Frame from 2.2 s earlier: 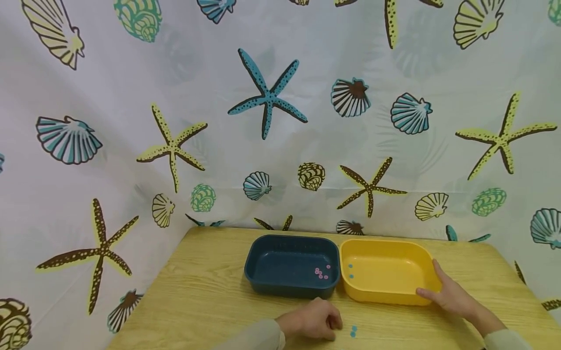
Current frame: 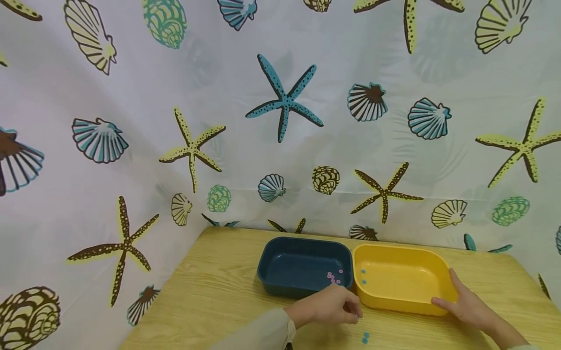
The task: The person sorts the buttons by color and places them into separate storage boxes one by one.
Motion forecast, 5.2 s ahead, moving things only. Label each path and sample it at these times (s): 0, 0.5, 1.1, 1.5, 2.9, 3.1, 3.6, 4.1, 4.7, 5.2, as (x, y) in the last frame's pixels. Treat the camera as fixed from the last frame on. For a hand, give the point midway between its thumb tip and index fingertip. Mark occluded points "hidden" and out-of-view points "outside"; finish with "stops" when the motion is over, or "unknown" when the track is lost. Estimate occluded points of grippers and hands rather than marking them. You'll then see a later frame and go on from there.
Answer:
left hand: (336, 304) (345, 276) (345, 266) (344, 261) (343, 254) (345, 264) (343, 311) (337, 339) stops

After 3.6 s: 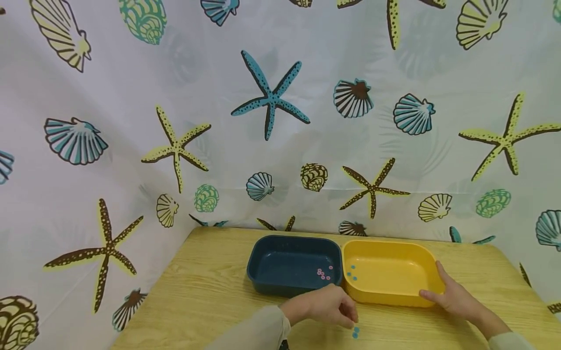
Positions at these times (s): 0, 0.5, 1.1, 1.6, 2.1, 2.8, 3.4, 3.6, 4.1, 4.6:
left hand: (332, 308) (327, 336) (325, 334) (325, 334) (324, 333) (327, 308) (332, 281) (332, 274) (335, 260) (332, 255)

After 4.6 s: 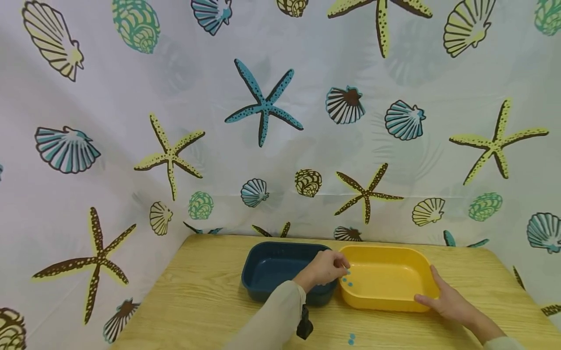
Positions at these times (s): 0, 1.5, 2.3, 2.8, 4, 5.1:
left hand: (327, 260) (324, 255) (327, 260) (329, 294) (332, 332) (328, 329)

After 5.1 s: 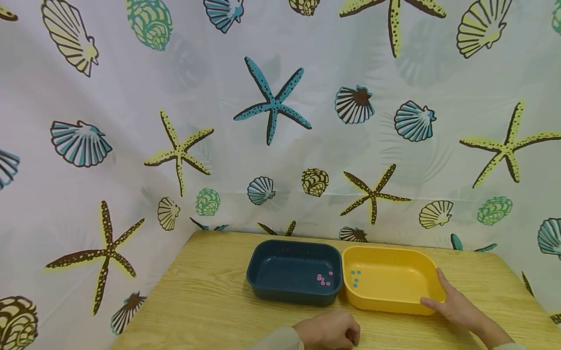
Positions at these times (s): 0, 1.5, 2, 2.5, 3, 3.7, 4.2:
left hand: (332, 329) (338, 310) (336, 285) (336, 269) (336, 262) (339, 259) (340, 257)

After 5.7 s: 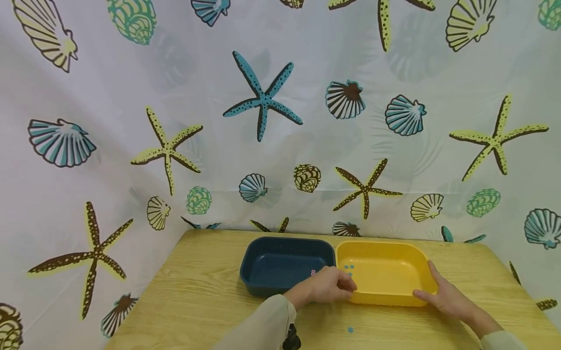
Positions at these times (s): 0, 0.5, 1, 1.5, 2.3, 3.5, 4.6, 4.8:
small blue button: (351, 330) (351, 330) (351, 330) (351, 331) hidden hidden hidden (355, 280)
left hand: (332, 281) (330, 305) (328, 317) (328, 316) (328, 318) (326, 312) (333, 276) (335, 270)

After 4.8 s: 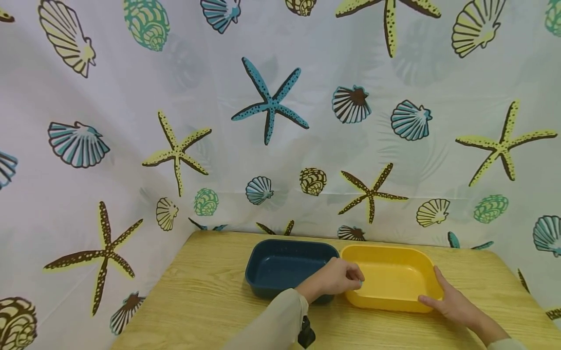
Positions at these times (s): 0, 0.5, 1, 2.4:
left hand: (340, 273) (341, 270) (343, 268) (341, 260)

